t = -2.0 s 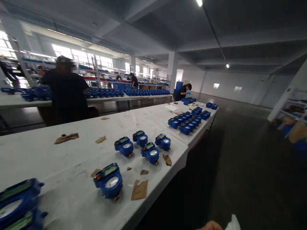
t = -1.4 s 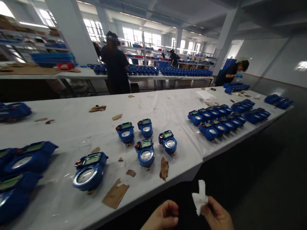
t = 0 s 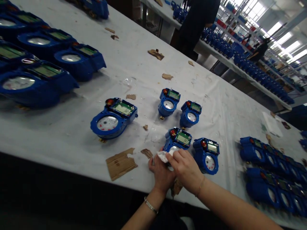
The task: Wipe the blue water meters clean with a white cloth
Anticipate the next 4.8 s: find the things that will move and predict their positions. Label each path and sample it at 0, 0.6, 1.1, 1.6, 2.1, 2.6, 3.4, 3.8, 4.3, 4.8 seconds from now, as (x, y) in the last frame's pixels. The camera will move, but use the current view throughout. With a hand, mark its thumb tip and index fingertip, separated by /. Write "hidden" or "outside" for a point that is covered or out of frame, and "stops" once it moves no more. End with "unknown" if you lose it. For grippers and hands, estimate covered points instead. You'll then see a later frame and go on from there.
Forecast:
white cloth: (166, 155) (166, 147) (171, 144) (175, 147) (182, 167) (176, 142) (175, 152) (182, 166) (180, 144) (186, 150)
left hand: (173, 162)/(168, 153) (172, 160)/(166, 152) (172, 159)/(167, 151) (172, 158)/(168, 151) (177, 160)/(168, 149) (177, 161)/(169, 150) (173, 160)/(172, 153) (179, 161)/(169, 149) stops
right hand: (170, 164)/(166, 154) (171, 155)/(167, 146) (176, 153)/(173, 150) (177, 158)/(174, 153) (186, 165)/(187, 170) (175, 145)/(175, 146) (172, 163)/(170, 160) (188, 170)/(182, 168) (179, 154)/(176, 145) (184, 158)/(180, 155)

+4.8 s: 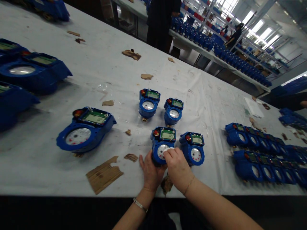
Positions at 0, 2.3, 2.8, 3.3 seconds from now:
white cloth: (168, 150) (160, 141) (162, 148) (165, 155)
right hand: (167, 159)/(163, 156) (154, 153)/(153, 146) (149, 157)/(150, 153) (158, 169)/(156, 163)

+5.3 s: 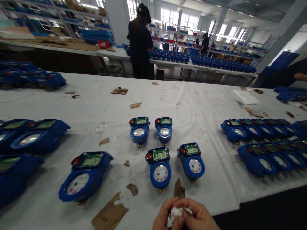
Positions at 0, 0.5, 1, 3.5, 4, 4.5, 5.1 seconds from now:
white cloth: (178, 214) (179, 217) (180, 220) outside (113, 153) (128, 133) (140, 120)

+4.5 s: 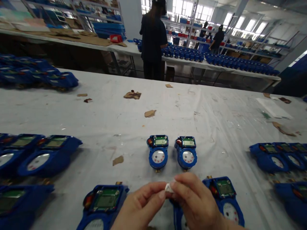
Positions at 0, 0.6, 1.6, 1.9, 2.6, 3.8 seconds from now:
white cloth: (169, 188) (164, 140) (161, 141) (161, 141) (160, 141) (168, 140)
left hand: (165, 184)/(167, 182) (151, 154)/(146, 148) (150, 154)/(149, 144) (151, 156)/(145, 144) (152, 156)/(145, 143) unknown
right hand: (180, 191)/(172, 182) (167, 141)/(165, 140) (162, 141)/(163, 143) (162, 142)/(162, 144) (161, 141)/(162, 143) (169, 137)/(168, 138)

